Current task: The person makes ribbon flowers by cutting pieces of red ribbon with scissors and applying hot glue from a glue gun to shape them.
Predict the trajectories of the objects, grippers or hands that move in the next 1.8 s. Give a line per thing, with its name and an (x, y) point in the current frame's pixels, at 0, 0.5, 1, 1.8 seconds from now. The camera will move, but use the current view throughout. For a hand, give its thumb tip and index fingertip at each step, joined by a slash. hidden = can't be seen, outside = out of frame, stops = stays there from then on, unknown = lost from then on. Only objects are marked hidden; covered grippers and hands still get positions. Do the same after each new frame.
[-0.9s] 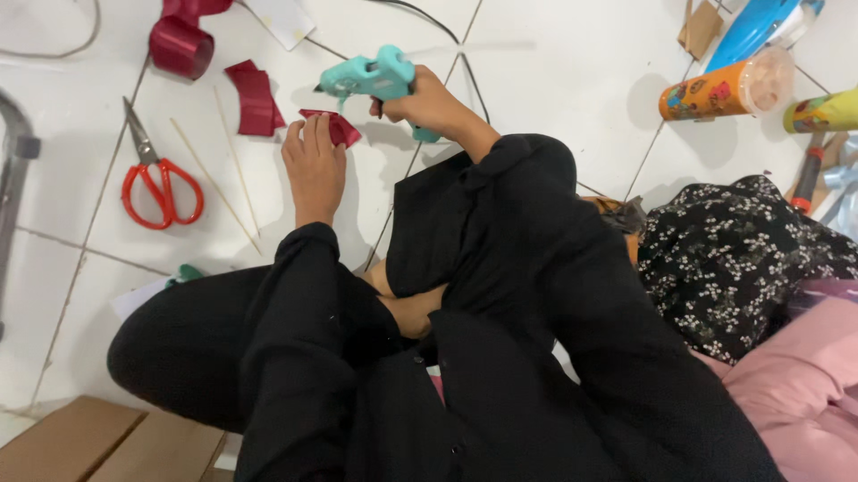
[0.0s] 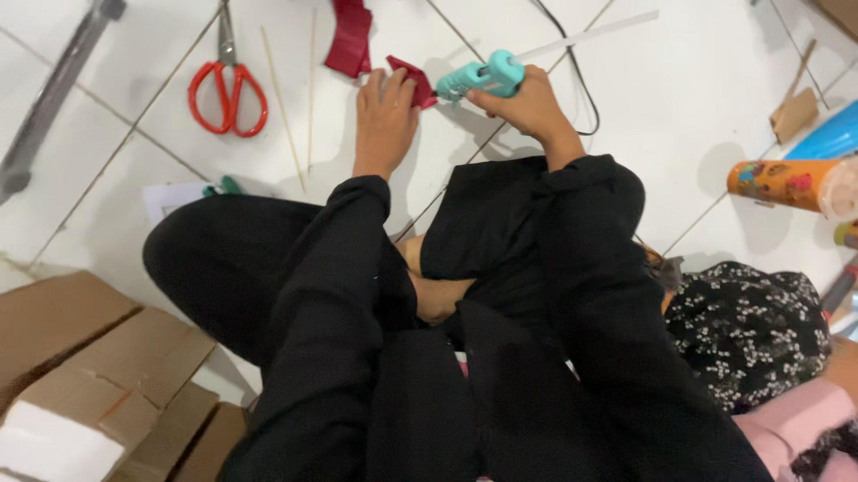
teal hot glue gun: (488, 78) (486, 81) (483, 83) (495, 50)
right hand: (470, 94)/(476, 90) (468, 98)/(479, 97) (465, 100)/(478, 100) (480, 70)/(494, 59)

